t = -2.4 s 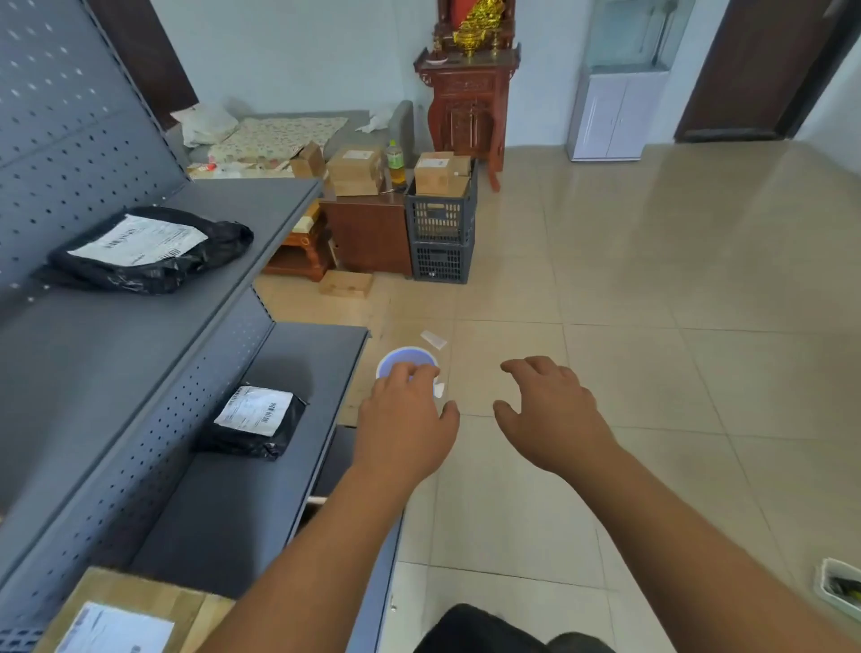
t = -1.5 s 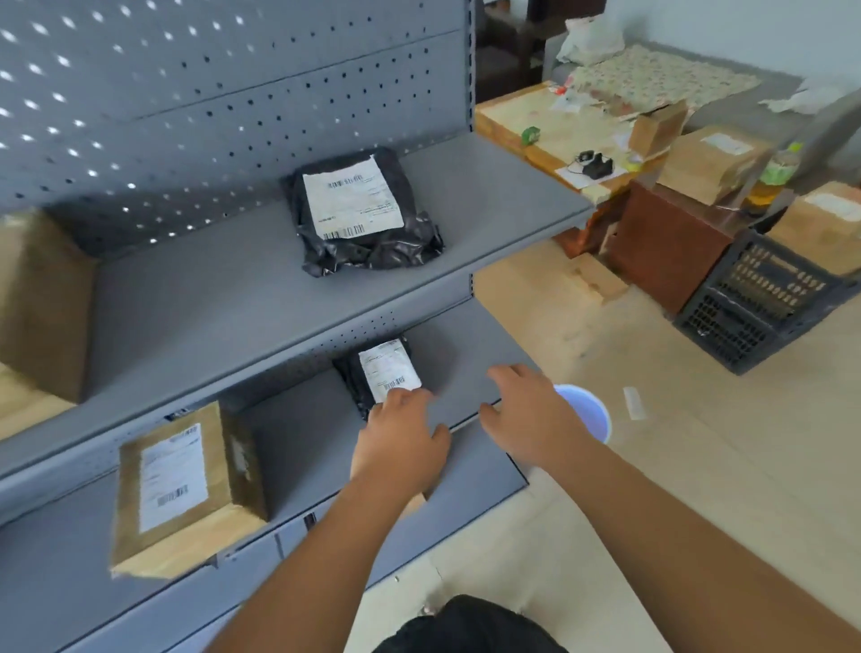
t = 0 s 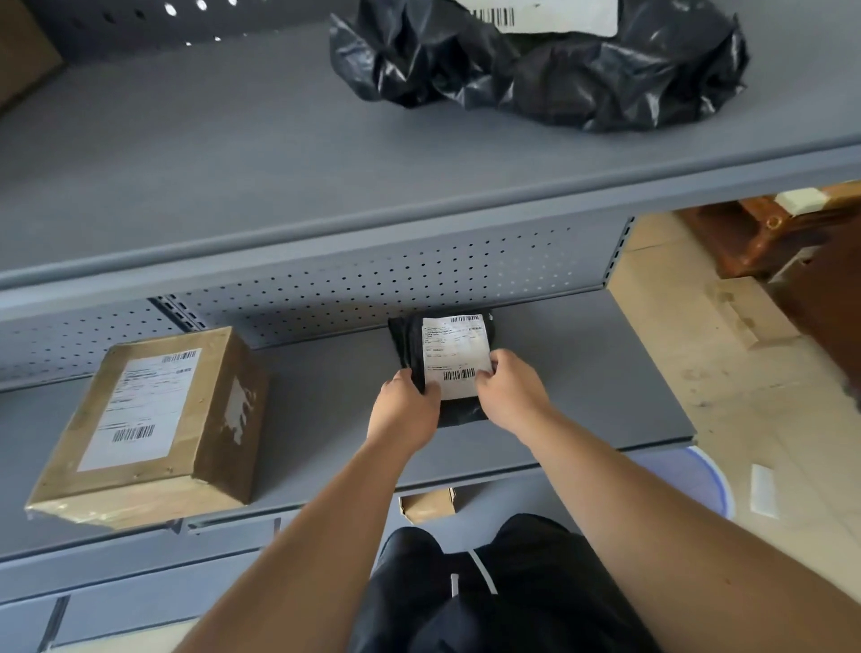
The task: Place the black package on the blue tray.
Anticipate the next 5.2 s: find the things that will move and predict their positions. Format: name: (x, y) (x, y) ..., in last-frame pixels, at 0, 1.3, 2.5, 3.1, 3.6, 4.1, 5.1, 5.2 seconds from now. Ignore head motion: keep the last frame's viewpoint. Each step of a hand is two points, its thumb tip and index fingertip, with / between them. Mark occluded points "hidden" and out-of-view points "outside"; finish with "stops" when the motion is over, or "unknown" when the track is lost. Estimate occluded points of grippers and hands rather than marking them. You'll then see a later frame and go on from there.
small black package with white label: (448, 364) (384, 402) hidden hidden hidden hidden hidden hidden
left hand: (428, 381)/(423, 381) (332, 433)/(308, 413) unknown
right hand: (484, 371)/(484, 369) (435, 389)/(419, 360) unknown

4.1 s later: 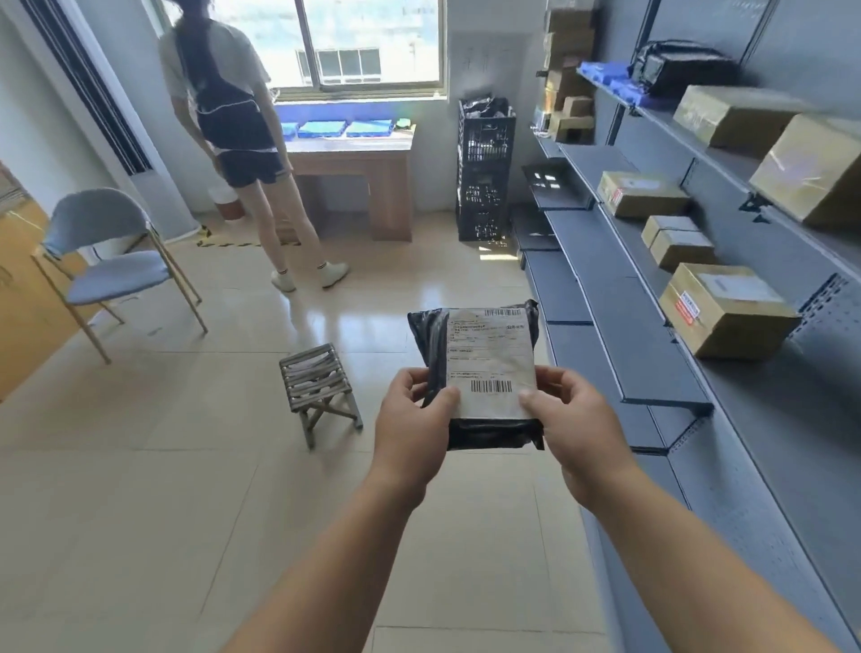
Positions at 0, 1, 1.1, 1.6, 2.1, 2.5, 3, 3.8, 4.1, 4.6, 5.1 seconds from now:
small black package with white label: (482, 374) (501, 182) (495, 174) (499, 132) (529, 95) (556, 73) (593, 50) (661, 19) (674, 21) (669, 34) (663, 31)
left hand: (453, 391)/(446, 378) (492, 174)/(484, 175) (485, 166)/(479, 168) (487, 124)/(485, 127) (519, 88)/(518, 89) (544, 71)/(544, 69) (581, 50)/(583, 48) (652, 18)/(657, 21) (667, 17)/(671, 21) (666, 21)/(678, 21) (665, 10)/(678, 4)
right hand: (522, 387)/(524, 371) (525, 180)/(526, 172) (518, 170)/(518, 165) (516, 132)/(517, 125) (544, 97)/(544, 91) (568, 70)/(569, 67) (599, 51)/(602, 45) (660, 19)/(664, 20) (673, 21)/(675, 25) (676, 24)/(696, 22) (668, 26)/(688, 22)

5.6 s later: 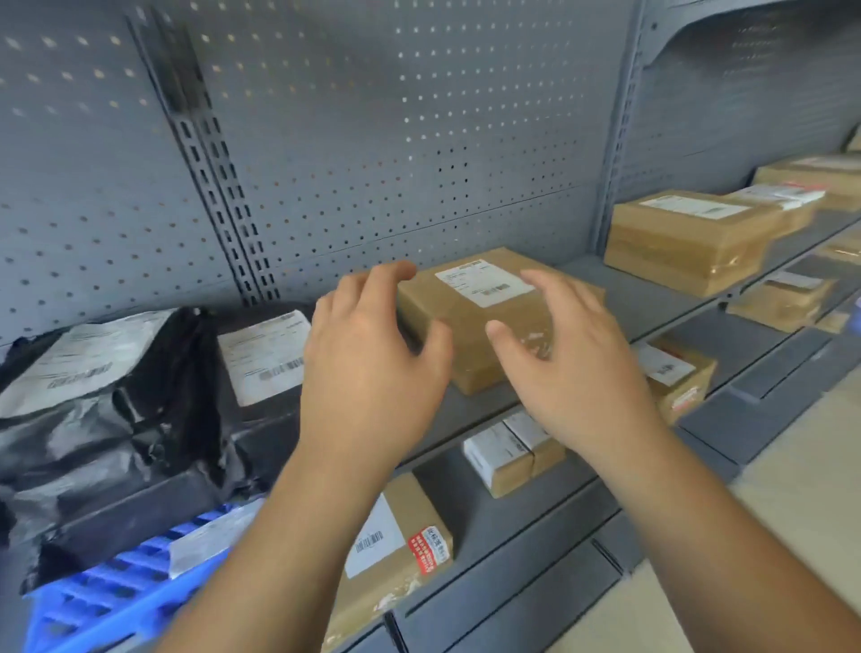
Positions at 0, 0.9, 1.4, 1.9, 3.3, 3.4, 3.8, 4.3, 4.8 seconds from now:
left hand: (436, 317)/(412, 270) outside outside outside outside outside outside outside outside
right hand: (496, 322)/(521, 269) outside outside outside outside outside outside outside outside

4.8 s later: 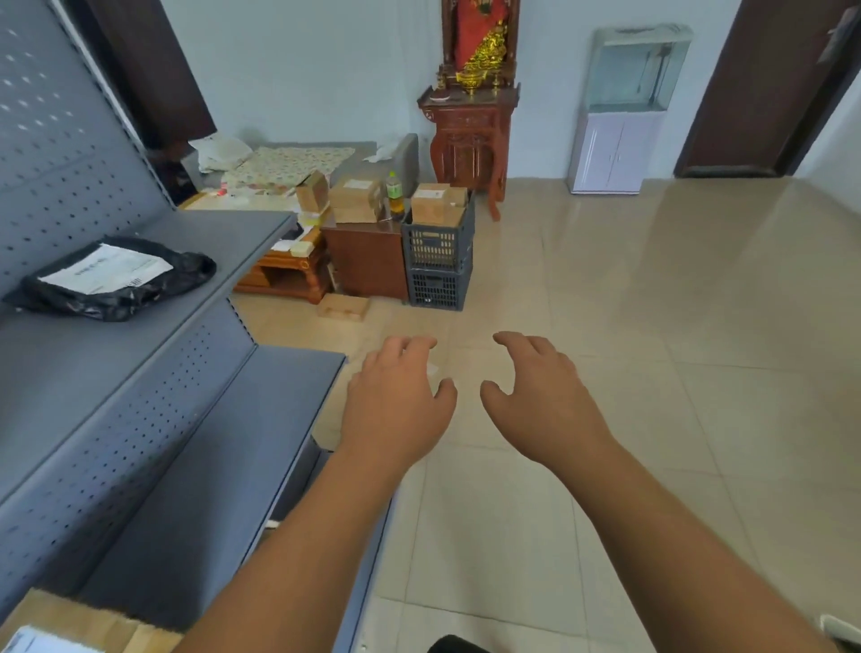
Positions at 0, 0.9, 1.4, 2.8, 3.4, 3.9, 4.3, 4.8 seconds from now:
larger crinkled black package with white label: (114, 277) (114, 277) (114, 277) (109, 265) (107, 342) (54, 645) outside hidden
left hand: (447, 377)/(432, 340) (277, 234)/(262, 209) (138, 241)/(104, 224) (81, 262)/(12, 261) (92, 346)/(6, 372) outside unknown
right hand: (489, 380)/(498, 331) (292, 216)/(283, 189) (184, 214)/(168, 199) (124, 237)/(98, 223) (108, 297)/(65, 288) (22, 559)/outside outside unknown

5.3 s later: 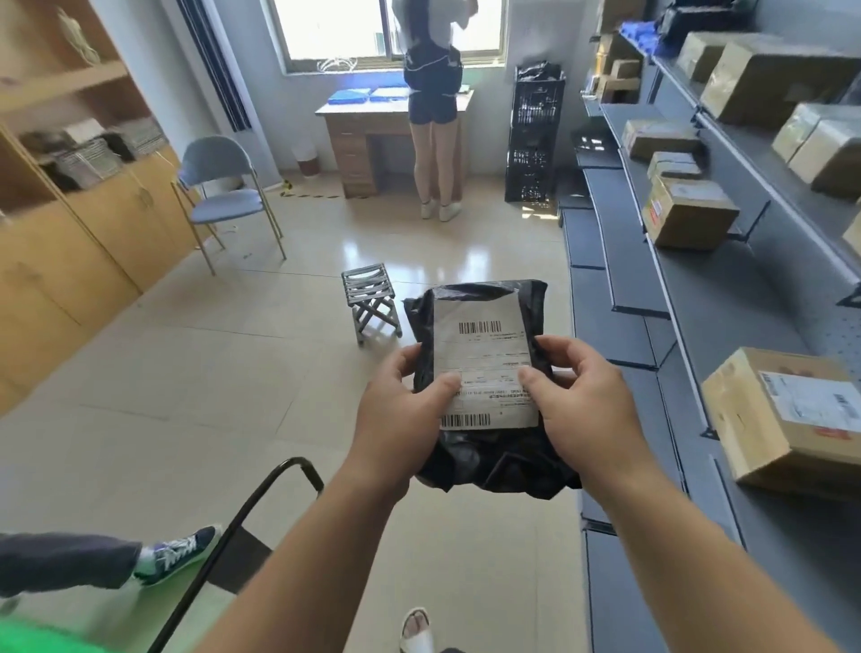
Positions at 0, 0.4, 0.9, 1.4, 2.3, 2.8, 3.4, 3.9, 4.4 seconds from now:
larger crinkled black package with white label: (484, 384) (468, 261) (491, 183) (514, 126) (509, 87) (532, 64) (543, 48) (574, 33) outside
left hand: (454, 377)/(441, 350) (444, 244)/(434, 231) (476, 170)/(469, 157) (503, 109)/(496, 103) (499, 75)/(497, 69) (526, 51)/(522, 50) (536, 37)/(535, 33) (567, 24)/(568, 19) outside
right hand: (524, 364)/(531, 345) (490, 240)/(496, 221) (512, 166)/(517, 158) (531, 110)/(534, 101) (521, 75)/(523, 69) (544, 51)/(546, 46) (553, 40)/(557, 36) (584, 22)/(589, 19) outside

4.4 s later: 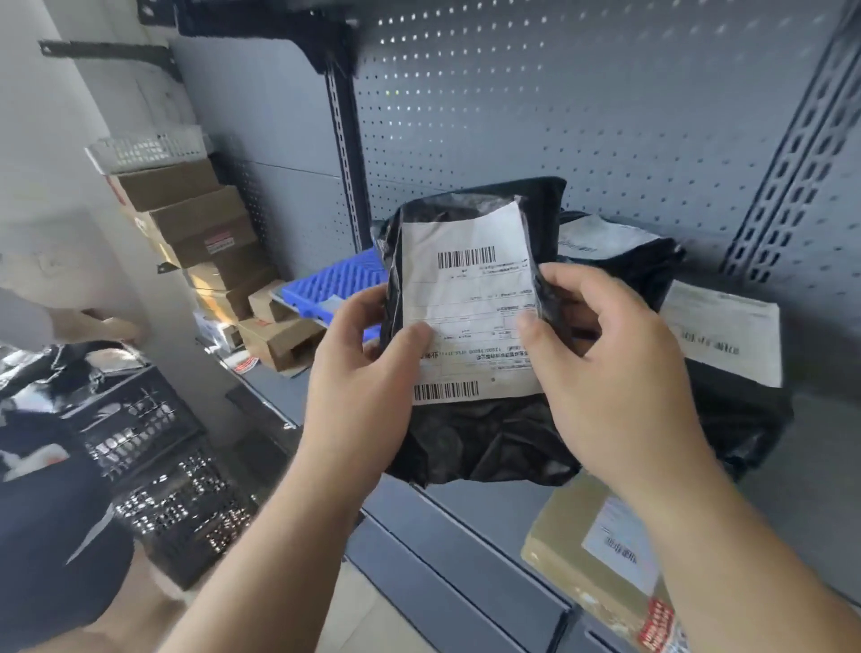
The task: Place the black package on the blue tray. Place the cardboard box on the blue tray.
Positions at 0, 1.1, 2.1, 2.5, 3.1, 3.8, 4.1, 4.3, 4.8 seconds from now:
larger crinkled black package with white label: (474, 330) (765, 319) (750, 319) stops
left hand: (420, 330)/(418, 293) (736, 254)/(742, 197) (714, 264)/(717, 230) (680, 332)/(689, 291) (726, 641)/(751, 588) outside outside outside outside
right hand: (524, 312)/(533, 271) (850, 282)/outside outside outside outside outside outside outside outside

